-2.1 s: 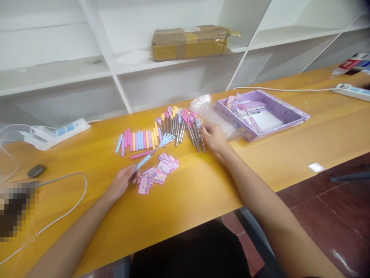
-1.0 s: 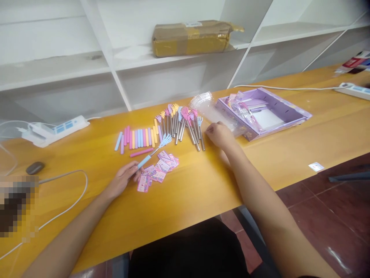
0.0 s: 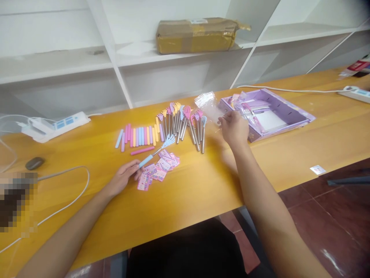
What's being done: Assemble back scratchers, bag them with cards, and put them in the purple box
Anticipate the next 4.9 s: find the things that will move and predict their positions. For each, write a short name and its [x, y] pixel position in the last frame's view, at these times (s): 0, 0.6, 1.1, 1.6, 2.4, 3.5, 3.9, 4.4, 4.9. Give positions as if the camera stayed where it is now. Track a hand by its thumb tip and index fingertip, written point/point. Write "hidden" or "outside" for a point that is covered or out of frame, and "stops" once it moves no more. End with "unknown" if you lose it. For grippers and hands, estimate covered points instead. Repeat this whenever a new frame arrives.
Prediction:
blue back scratcher with blue handle: [156, 152] [149, 147] [144, 151] [159, 159] [163, 163] [164, 174] [164, 172] [164, 173] [163, 177]
clear plastic bag: [224, 120] [227, 121] [150, 174] [156, 186] [150, 193] [123, 165] [124, 163] [124, 160] [129, 163]
metal rod with blue claw: [203, 134] [197, 145] stops
metal rod with pinkish claw: [195, 134] [204, 143] [206, 145] stops
left hand: [138, 165]/[142, 171] [139, 165]/[143, 157] [152, 189]/[156, 173] [158, 195]/[158, 198] [155, 199]/[154, 202] [126, 162]/[121, 169] [136, 168]/[135, 163] [139, 168]/[139, 170] [145, 174]/[146, 176]
right hand: [222, 118]/[223, 117] [224, 126]/[225, 121] [159, 176]/[161, 177] [162, 172]/[155, 166] [165, 167]/[163, 160] [160, 178]/[163, 184] [160, 176]/[165, 181] [160, 178]/[162, 183] [160, 181]/[163, 184]

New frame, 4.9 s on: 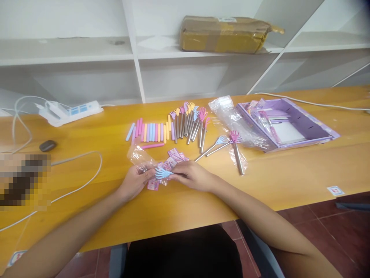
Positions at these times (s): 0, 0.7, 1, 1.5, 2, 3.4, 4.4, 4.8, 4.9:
blue back scratcher with blue handle: [173, 175] [159, 170] [148, 167] [136, 164] [140, 158] [147, 157] [147, 160] [149, 160] [152, 162]
clear plastic bag: [140, 157] [131, 160] [127, 159] [117, 154] [132, 150] [142, 150] [140, 151] [144, 151] [147, 153]
left hand: [156, 169]/[156, 172] [150, 168]/[150, 166] [151, 166]/[152, 166] [157, 173]/[159, 173] [164, 182]/[165, 189] [164, 184]/[165, 176] [165, 185]/[164, 178] [166, 188]/[167, 180] [166, 189]/[168, 185]
right hand: [170, 178]/[172, 182] [169, 176]/[172, 180] [168, 177]/[169, 179] [168, 183]/[171, 179] [164, 187]/[162, 170] [167, 188]/[165, 174] [170, 181]/[178, 180] [168, 184]/[164, 165] [167, 186]/[160, 163]

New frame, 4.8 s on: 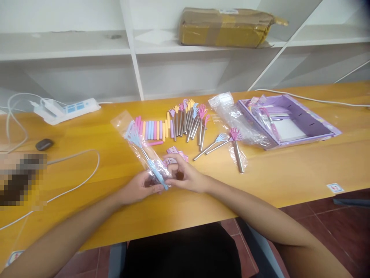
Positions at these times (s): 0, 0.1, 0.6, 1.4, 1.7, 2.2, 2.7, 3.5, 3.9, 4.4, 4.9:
blue back scratcher with blue handle: [147, 158] [150, 160] [159, 169] [164, 210] [167, 214] [167, 214] [167, 215] [165, 220] [167, 219] [170, 218] [170, 217]
clear plastic bag: [142, 150] [146, 151] [155, 154] [165, 210] [168, 211] [168, 211] [168, 213] [165, 215] [167, 215] [171, 213] [172, 213]
left hand: [164, 187]/[166, 179] [165, 188]/[166, 183] [164, 196]/[163, 195] [155, 167]/[154, 166] [157, 169]/[156, 167] [155, 169]/[157, 166] [155, 170]/[154, 163] [148, 161]/[141, 161] [152, 168]/[156, 167] [144, 164]/[162, 156] [136, 158]/[161, 156]
right hand: [166, 183]/[163, 163] [165, 185]/[159, 162] [166, 180]/[161, 173] [170, 182]/[174, 186] [172, 167]/[174, 159] [166, 178]/[162, 172] [168, 172]/[166, 169] [179, 162]/[177, 164] [176, 162]/[169, 161] [176, 162]/[170, 156] [177, 162]/[170, 155]

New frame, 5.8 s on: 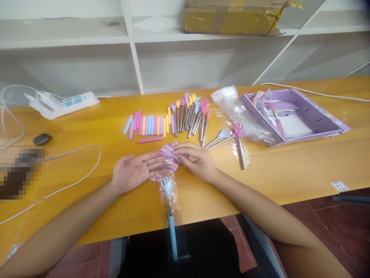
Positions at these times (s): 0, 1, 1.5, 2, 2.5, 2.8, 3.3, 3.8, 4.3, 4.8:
pink printed card: [168, 152] [167, 157] [166, 165] [166, 167] [166, 166] [169, 159] [168, 164] [168, 171] stops
left hand: [135, 153]/[162, 153] [140, 157]/[167, 154] [140, 157]/[168, 154] [141, 157]/[167, 154] [141, 158]/[165, 162] [151, 168]/[170, 169] [152, 174]/[169, 169] [153, 172]/[170, 162] stops
right hand: [179, 155]/[172, 155] [175, 159]/[172, 155] [175, 163]/[168, 159] [176, 164]/[167, 160] [177, 162]/[165, 158] [180, 160]/[167, 150] [180, 164]/[171, 166] [180, 169]/[169, 166] [178, 172]/[166, 170] [185, 167]/[175, 169]

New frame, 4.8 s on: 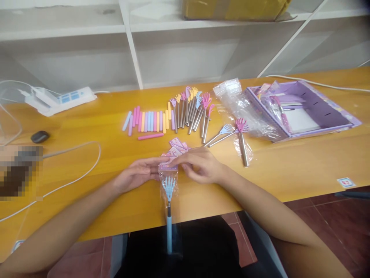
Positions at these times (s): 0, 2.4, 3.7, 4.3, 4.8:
blue back scratcher with blue handle: [169, 215] [273, 104] [277, 110] stops
clear plastic bag: [170, 212] [272, 103] [276, 109] stops
pink printed card: [168, 168] [257, 88] [261, 89] stops
left hand: [152, 171]/[171, 160] [139, 157]/[161, 153] [134, 153]/[143, 153] [122, 133]/[126, 125] [121, 132]/[124, 130]
right hand: [186, 164]/[174, 166] [270, 106]/[270, 106] [237, 114]/[235, 113] [234, 120]/[233, 122] [223, 125]/[218, 124]

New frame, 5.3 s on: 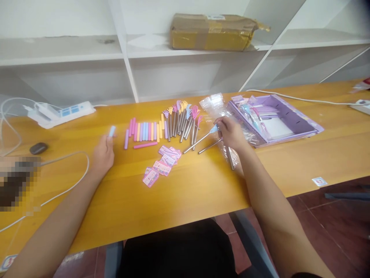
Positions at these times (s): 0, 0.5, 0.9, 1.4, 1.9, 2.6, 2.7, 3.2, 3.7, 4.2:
light blue handle sleeve: [111, 134] [147, 160] [151, 160] [150, 160] [150, 161] [147, 158] stops
metal rod with blue claw: [202, 138] [178, 146] [179, 149] [180, 150] [179, 150] [176, 148] stops
left hand: [112, 139]/[116, 137] [142, 164]/[151, 158] [142, 167]/[154, 156] [144, 166]/[154, 155] [144, 167]/[155, 156] [142, 163]/[150, 153] [142, 164]/[151, 155] [142, 164]/[151, 156] stops
right hand: [219, 123]/[215, 125] [194, 134]/[195, 135] [197, 137]/[197, 136] [199, 136]/[199, 137] [196, 137]/[197, 137] [193, 139]/[194, 140] [192, 139]/[194, 139] [190, 141]/[192, 140] [188, 144]/[192, 140] [186, 146]/[191, 142]

